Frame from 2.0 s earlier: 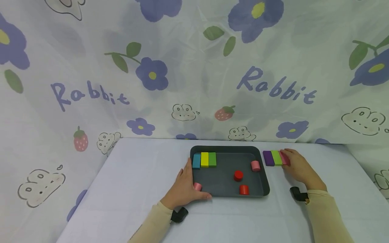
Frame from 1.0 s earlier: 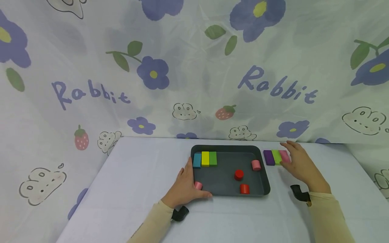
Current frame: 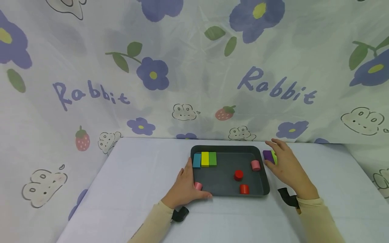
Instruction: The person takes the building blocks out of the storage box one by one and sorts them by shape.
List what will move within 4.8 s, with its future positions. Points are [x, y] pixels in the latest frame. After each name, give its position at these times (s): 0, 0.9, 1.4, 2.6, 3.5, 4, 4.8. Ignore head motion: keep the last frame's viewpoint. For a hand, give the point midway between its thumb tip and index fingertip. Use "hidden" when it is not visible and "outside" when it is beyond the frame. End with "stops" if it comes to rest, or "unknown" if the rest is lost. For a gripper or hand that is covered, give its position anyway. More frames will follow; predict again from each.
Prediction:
right hand: [260, 152] [231, 145] [217, 145] [204, 155] [202, 161] [202, 161] [207, 157]

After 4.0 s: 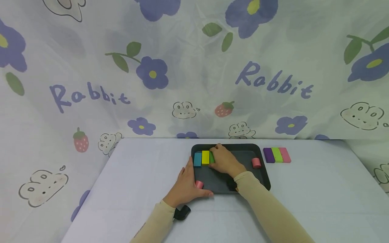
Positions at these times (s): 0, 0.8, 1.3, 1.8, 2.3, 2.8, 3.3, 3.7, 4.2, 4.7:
green rectangular block: [212, 157] [218, 153] [224, 152] [233, 153] [242, 155] [252, 154] [263, 154] [270, 155] [281, 156] [290, 154]
right hand: [203, 159] [208, 154] [213, 153] [222, 154] [232, 155] [242, 155] [254, 155] [262, 156] [274, 157] [282, 155]

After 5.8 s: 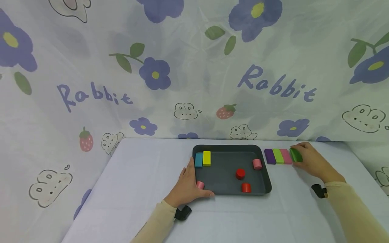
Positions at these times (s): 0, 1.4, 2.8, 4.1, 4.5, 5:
right hand: [288, 157] [286, 160] [261, 148] [225, 151] [217, 146] [207, 147]

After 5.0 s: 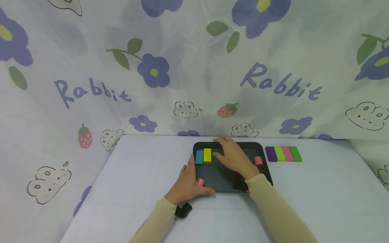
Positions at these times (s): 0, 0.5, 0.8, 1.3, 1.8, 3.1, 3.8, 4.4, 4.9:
yellow rectangular block: [207, 155] [207, 155] [207, 155] [206, 157] [205, 157] [212, 157] [225, 158] [240, 159] [253, 159]
right hand: [207, 148] [200, 152] [199, 153] [196, 157] [196, 158] [203, 159] [214, 160] [230, 160] [243, 160]

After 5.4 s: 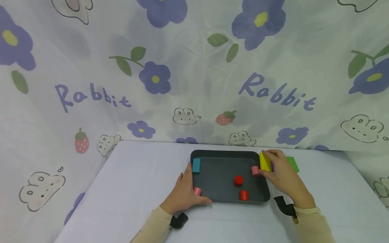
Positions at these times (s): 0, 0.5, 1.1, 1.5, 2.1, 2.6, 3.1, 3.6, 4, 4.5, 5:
yellow rectangular block: [265, 162] [278, 161] [289, 161] [297, 160] [302, 161] [304, 162] [302, 163] stops
right hand: [256, 163] [270, 161] [281, 163] [287, 162] [293, 162] [295, 164] [294, 166] [292, 166] [292, 167] [292, 163] [281, 159]

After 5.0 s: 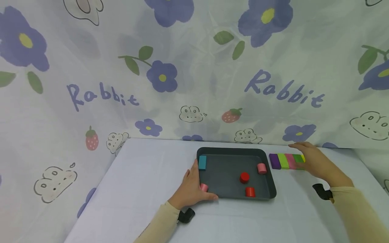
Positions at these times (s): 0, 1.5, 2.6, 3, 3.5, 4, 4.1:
right hand: [287, 157] [238, 156] [207, 153] [201, 155] [197, 160] stops

